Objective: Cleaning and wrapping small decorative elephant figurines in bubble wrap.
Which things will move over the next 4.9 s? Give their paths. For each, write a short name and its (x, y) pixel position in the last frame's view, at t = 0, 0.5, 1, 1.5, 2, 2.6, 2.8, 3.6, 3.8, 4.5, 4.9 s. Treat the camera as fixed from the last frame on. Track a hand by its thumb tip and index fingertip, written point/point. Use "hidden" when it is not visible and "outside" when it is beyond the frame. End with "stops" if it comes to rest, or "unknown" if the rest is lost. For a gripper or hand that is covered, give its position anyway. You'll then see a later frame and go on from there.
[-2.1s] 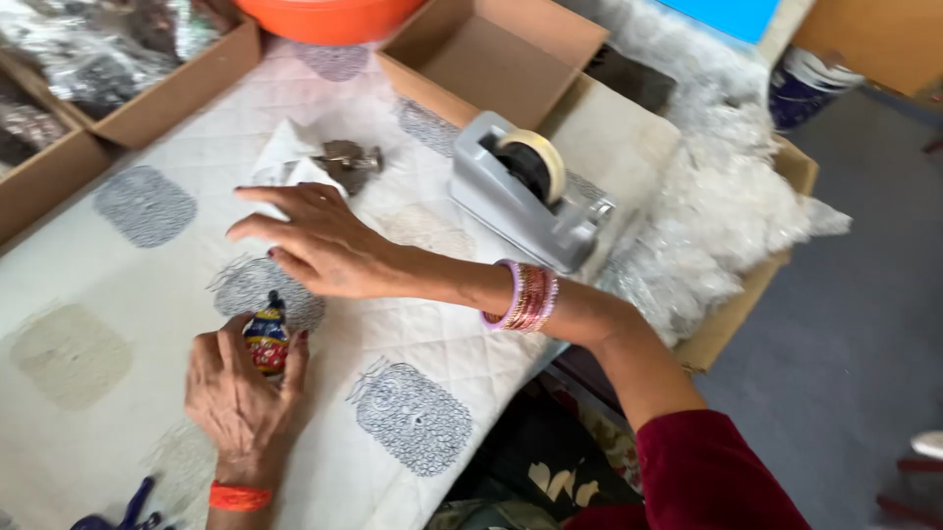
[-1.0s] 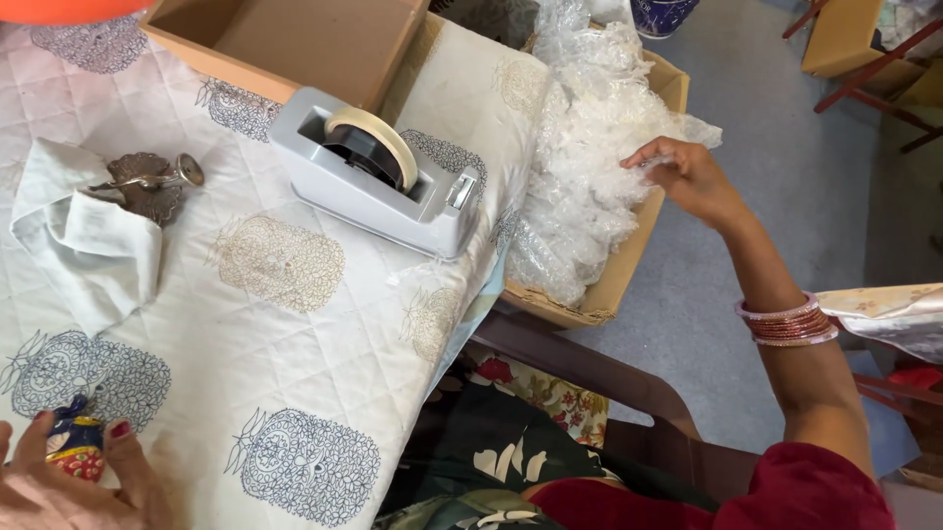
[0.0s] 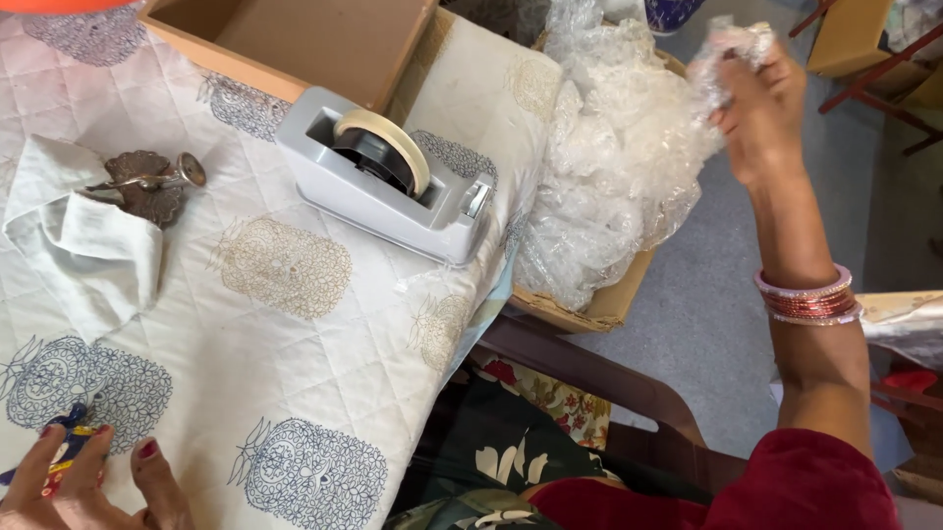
small clear bubble wrap sheet: hidden hidden hidden hidden (585, 266) (585, 266) (572, 278) (578, 260) (567, 243) hidden hidden
large crumpled bunch of bubble wrap: (634, 130) (643, 142) (645, 141) (650, 139) (643, 145) (649, 161) (642, 152) (664, 145) (446, 319) stops
left hand: (135, 450)/(89, 460) (251, 437)/(242, 419) (456, 384)/(493, 350) (559, 312)/(573, 269) (562, 283)/(552, 218) (565, 277)/(554, 221) (580, 240)/(569, 214) (550, 266)/(549, 235) (552, 259)/(538, 215) outside outside
right hand: (714, 68)/(712, 56) (571, 284)/(559, 239) (628, 222)/(618, 205) (620, 217)/(622, 172) (623, 252)/(615, 237) (693, 156)/(665, 122) (676, 149)/(645, 129) (647, 166)/(660, 134) (628, 206)/(617, 180) (20, 342)/outside outside

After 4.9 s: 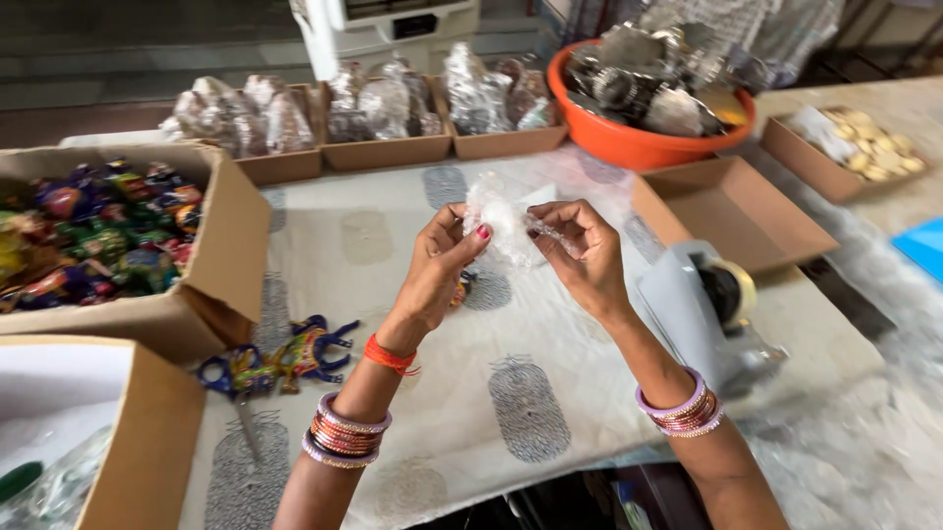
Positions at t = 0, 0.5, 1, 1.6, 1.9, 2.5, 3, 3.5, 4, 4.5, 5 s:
small clear bubble wrap sheet: (504, 224) (443, 195) (447, 207) (468, 217) (471, 221) (449, 232) (455, 233) (433, 227) (439, 208) (442, 229) (457, 245)
left hand: (484, 230)/(486, 214) (389, 181)/(385, 181) (388, 180)/(392, 180) (410, 214)/(443, 220) (461, 230)/(462, 234) (428, 228)/(432, 198) (421, 218)/(429, 207) (364, 203)/(372, 209) (377, 195)/(359, 186) (423, 217)/(403, 161) (414, 241)/(390, 168)
right hand: (536, 237)/(541, 223) (496, 176)/(502, 160) (514, 182)/(500, 151) (504, 207)/(509, 196) (500, 212)/(504, 201) (468, 240)/(455, 235) (492, 207)/(487, 223) (502, 240)/(514, 227) (494, 186)/(504, 180) (506, 231)/(499, 151) (473, 252)/(476, 236)

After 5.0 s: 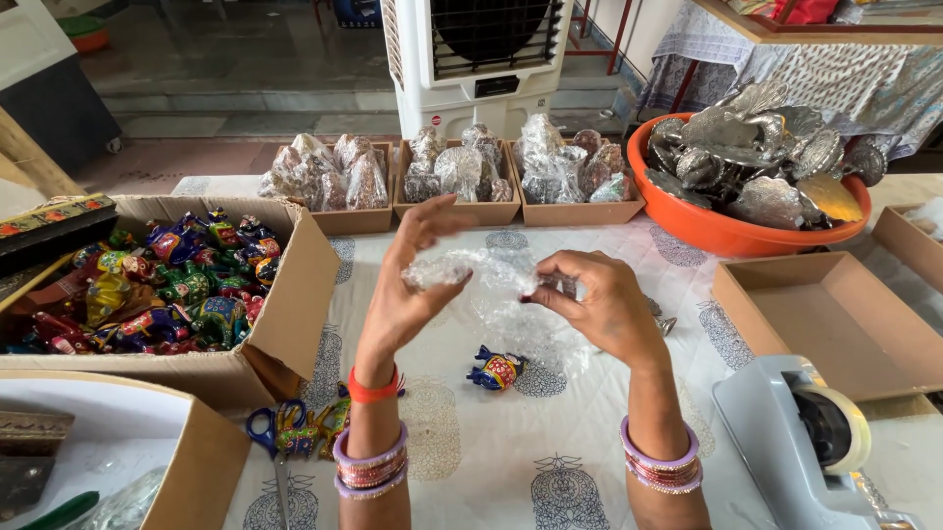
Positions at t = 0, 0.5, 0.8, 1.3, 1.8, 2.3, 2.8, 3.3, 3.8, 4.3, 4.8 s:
small clear bubble wrap sheet: (508, 294) (525, 321) (516, 321) (517, 319) (500, 294) (511, 293) (519, 287) (515, 288) (544, 339) (535, 393) (521, 374)
left hand: (466, 278)/(453, 200) (513, 279)/(492, 271) (494, 255)/(479, 256) (437, 225)/(430, 235) (417, 225)/(409, 224) (463, 247)/(470, 248) (461, 246)/(444, 259) (440, 251)/(444, 245) (476, 312)/(469, 305) (493, 327)/(475, 305) (452, 346)/(456, 326)
right hand: (531, 297)/(538, 279) (514, 306)/(520, 282) (515, 303)/(518, 279) (530, 287)/(534, 277) (550, 253)/(556, 251) (555, 253)/(561, 250) (598, 234)/(600, 236) (599, 259)/(590, 254) (603, 319)/(606, 299) (543, 352)/(538, 333) (519, 406)/(523, 382)

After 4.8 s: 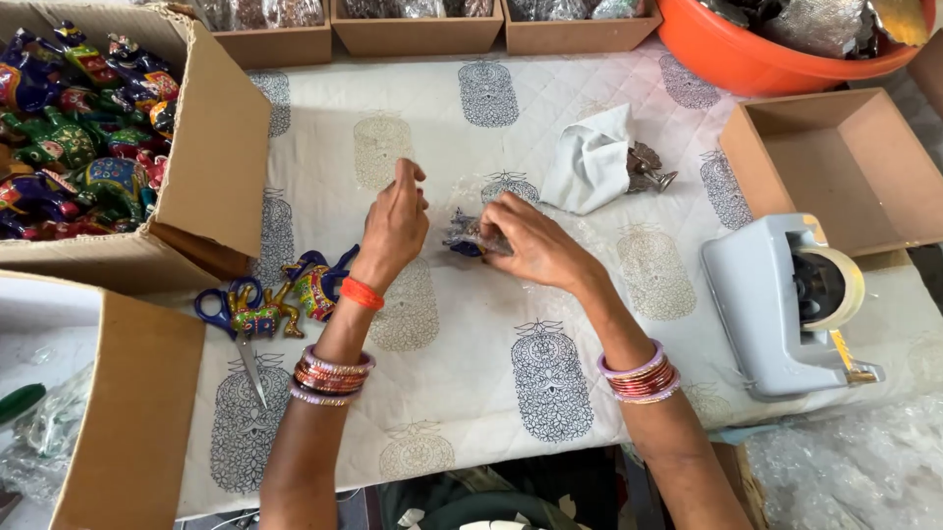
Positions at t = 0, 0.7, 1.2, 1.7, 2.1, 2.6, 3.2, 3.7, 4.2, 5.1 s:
small blue painted elephant figurine: (473, 237) (467, 238) (449, 197) (411, 163) (429, 191) (448, 199) (453, 194) (465, 206) (472, 208) (477, 197)
small clear bubble wrap sheet: (494, 228) (475, 215) (460, 177) (462, 146) (448, 175) (467, 185) (474, 187) (474, 195) (471, 197) (476, 188)
left hand: (414, 199)/(416, 176) (463, 198)/(452, 214) (450, 192)/(452, 175) (419, 165)/(408, 140) (440, 174)/(432, 152) (444, 183)/(436, 156) (415, 177)/(442, 170) (428, 193)/(449, 171) (436, 195)/(467, 185) (456, 206)/(462, 173)
right hand: (491, 262)/(496, 237) (495, 240)/(494, 228) (481, 225)/(480, 218) (513, 197)/(524, 203) (517, 211)/(512, 191) (552, 150)/(515, 158) (527, 172)/(531, 164) (508, 179)/(507, 173) (493, 199)/(487, 181) (511, 199)/(490, 175)

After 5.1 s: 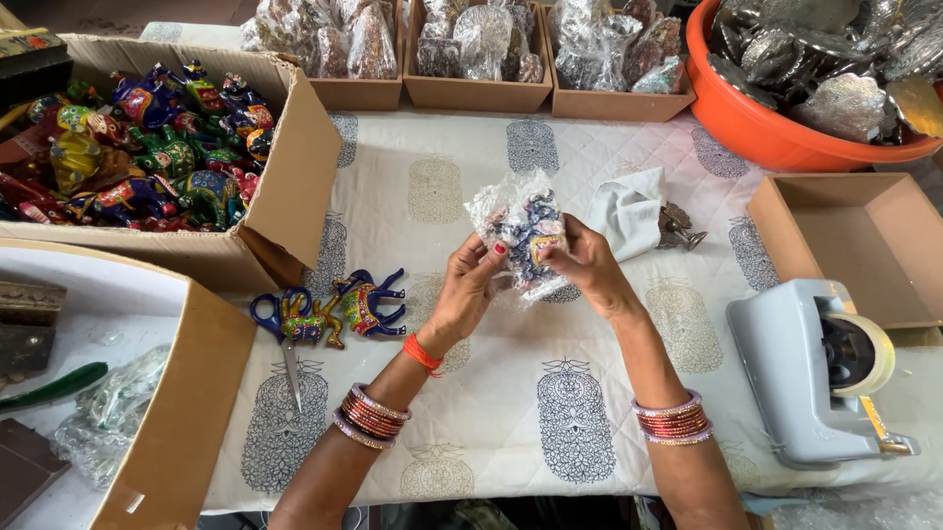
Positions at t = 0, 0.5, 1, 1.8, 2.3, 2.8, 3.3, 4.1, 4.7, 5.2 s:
small blue painted elephant figurine: (530, 238) (546, 222) (484, 244) (509, 270) (517, 281) (511, 285) (504, 297) (504, 291) (495, 297) (501, 292)
small clear bubble wrap sheet: (522, 233) (539, 214) (492, 228) (517, 264) (524, 274) (518, 278) (509, 288) (508, 284) stops
left hand: (502, 247)/(510, 219) (481, 238)/(467, 230) (488, 246)/(493, 229) (500, 276)/(519, 241) (503, 301)/(527, 255) (494, 307)/(520, 250) (487, 326)/(518, 260) (486, 313)/(515, 254) (463, 313)/(507, 271) (475, 306)/(500, 256)
right hand: (554, 245)/(535, 223) (545, 245)/(551, 218) (491, 286)/(506, 226) (570, 233)/(563, 236) (573, 243)/(565, 242) (566, 250)/(561, 250) (558, 249)/(554, 247) (555, 245)/(550, 246) (544, 252)/(540, 252) (549, 256)/(545, 255)

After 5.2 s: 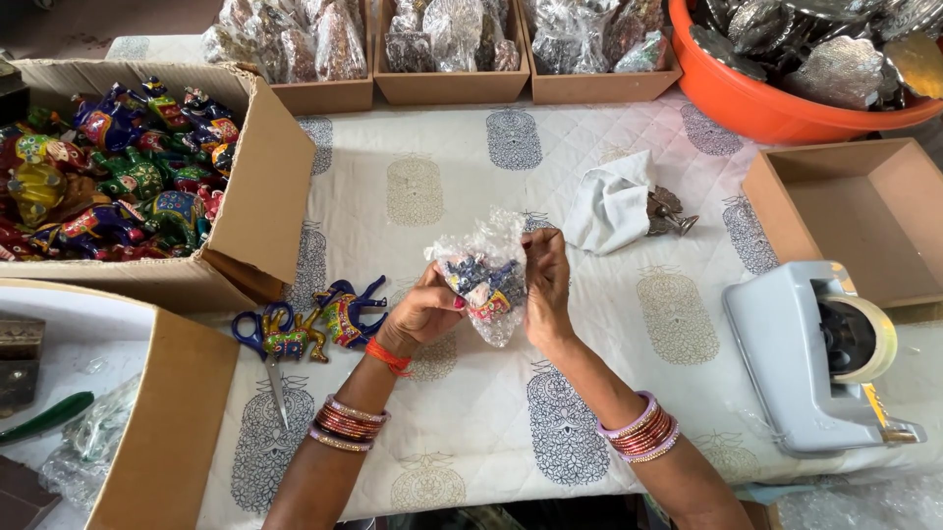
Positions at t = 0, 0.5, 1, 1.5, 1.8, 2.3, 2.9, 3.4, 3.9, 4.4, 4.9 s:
small blue painted elephant figurine: (483, 287) (488, 287) (501, 286) (474, 280) (474, 292) (468, 295) (480, 318) (474, 322) (477, 328) (477, 334) (476, 336)
small clear bubble wrap sheet: (483, 277) (491, 278) (527, 265) (499, 270) (490, 277) (484, 276) (492, 309) (486, 321) stops
left hand: (457, 303)/(480, 250) (468, 301)/(492, 263) (502, 314)/(513, 267) (476, 313)/(478, 268) (471, 323)/(462, 277) (471, 326)/(456, 277) (483, 340)/(491, 276) (469, 327)/(495, 286) (449, 323)/(486, 292) (474, 317)/(493, 302) (484, 326)/(494, 310)
right hand: (529, 247)/(526, 247) (515, 259)/(535, 224) (586, 219)/(564, 219) (613, 214)/(582, 202) (557, 282)/(533, 255) (513, 320)/(519, 279) (539, 300)/(539, 294) (581, 258)/(584, 261) (537, 295)/(583, 205) (523, 298)/(547, 227) (527, 298)/(546, 234)

